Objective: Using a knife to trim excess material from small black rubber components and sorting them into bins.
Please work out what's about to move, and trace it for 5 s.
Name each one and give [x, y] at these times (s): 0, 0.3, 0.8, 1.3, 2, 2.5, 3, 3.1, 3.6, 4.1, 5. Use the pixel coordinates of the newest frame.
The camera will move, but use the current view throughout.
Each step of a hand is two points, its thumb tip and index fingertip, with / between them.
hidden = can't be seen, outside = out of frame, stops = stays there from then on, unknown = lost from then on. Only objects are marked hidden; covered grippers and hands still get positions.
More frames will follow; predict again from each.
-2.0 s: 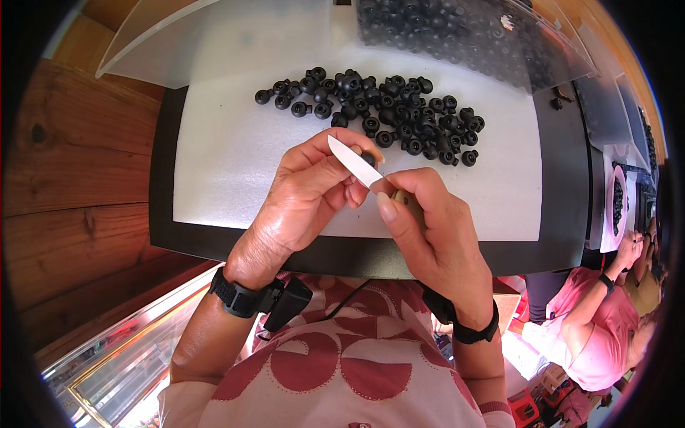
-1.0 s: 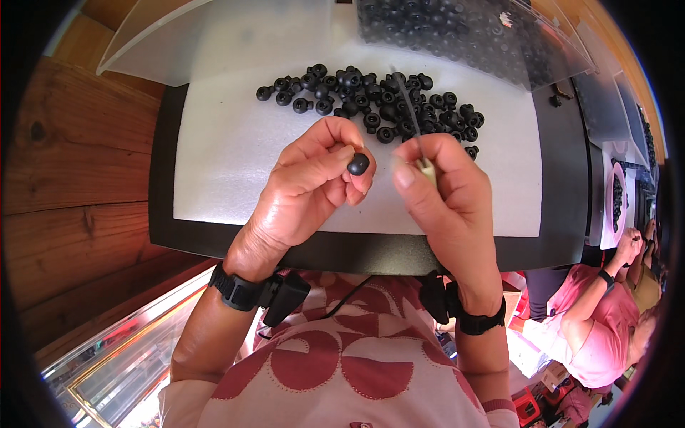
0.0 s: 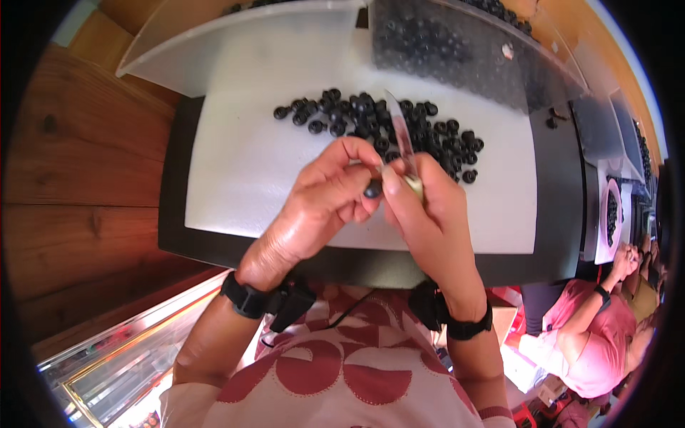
small knife with pale handle: [406, 150] [462, 168] [460, 183] [452, 188] [416, 164] [414, 171] [392, 192] [391, 191] [391, 191] [391, 189] [388, 185]
small black rubber component: [371, 188] [265, 61] hidden hidden hidden hidden hidden hidden hidden hidden hidden
small black rubber component: [317, 126] [317, 126] [317, 126] [319, 129] [392, 169] [380, 164] [377, 160] stops
left hand: [364, 169]/[373, 161] [231, 50]/[264, 40] [227, 53]/[252, 43] [317, 140]/[308, 125] [384, 149]/[394, 156] [368, 147]/[381, 150] [360, 148]/[378, 152] [360, 150]/[377, 152] [356, 150]/[375, 154] [355, 145]/[377, 155] [357, 154]/[372, 152]
right hand: [387, 180]/[392, 185] [431, 196]/[432, 196] [429, 213]/[435, 207] [425, 218]/[431, 210] [394, 189]/[410, 175] [417, 198]/[423, 188] [395, 216]/[408, 200] [394, 216]/[407, 200] [392, 213]/[406, 199] [394, 211]/[407, 198] [388, 205]/[403, 193]

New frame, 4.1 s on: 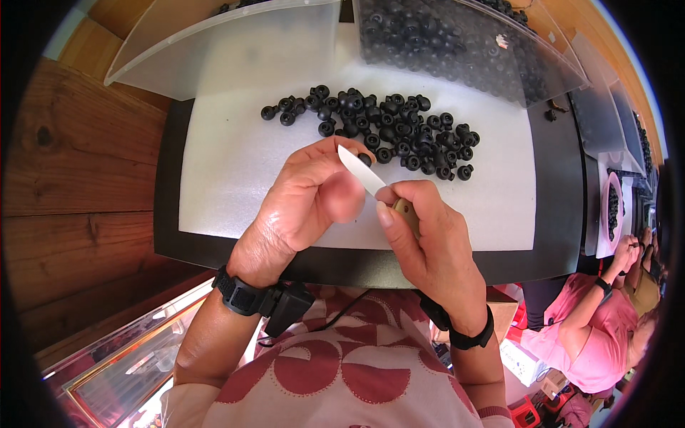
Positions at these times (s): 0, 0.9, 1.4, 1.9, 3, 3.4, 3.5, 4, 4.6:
small knife with pale handle: [381, 189] [378, 184] [389, 158] [372, 177] [430, 179] [417, 189] [414, 191] [414, 197] [421, 161]
small black rubber component: [364, 160] [362, 159] [360, 170] [371, 200] hidden hidden hidden hidden hidden
small black rubber component: [269, 112] [269, 112] [269, 112] [269, 112] [269, 112] [269, 112] [269, 112] [300, 135] [389, 184]
left hand: [342, 145]/[366, 154] [345, 154]/[361, 152] [350, 156]/[361, 160] [363, 181]/[367, 190] [153, 32]/[186, 18] [266, 126]/[265, 107] [269, 125]/[265, 107] [297, 139]/[300, 138] [376, 167]/[389, 174]
right hand: [384, 212]/[398, 198] [378, 205]/[393, 193] [380, 191]/[397, 177] [360, 209]/[389, 192] [412, 221]/[423, 206] [403, 228]/[414, 212] [402, 229]/[413, 213] [401, 226]/[412, 210] [391, 184]/[409, 178]

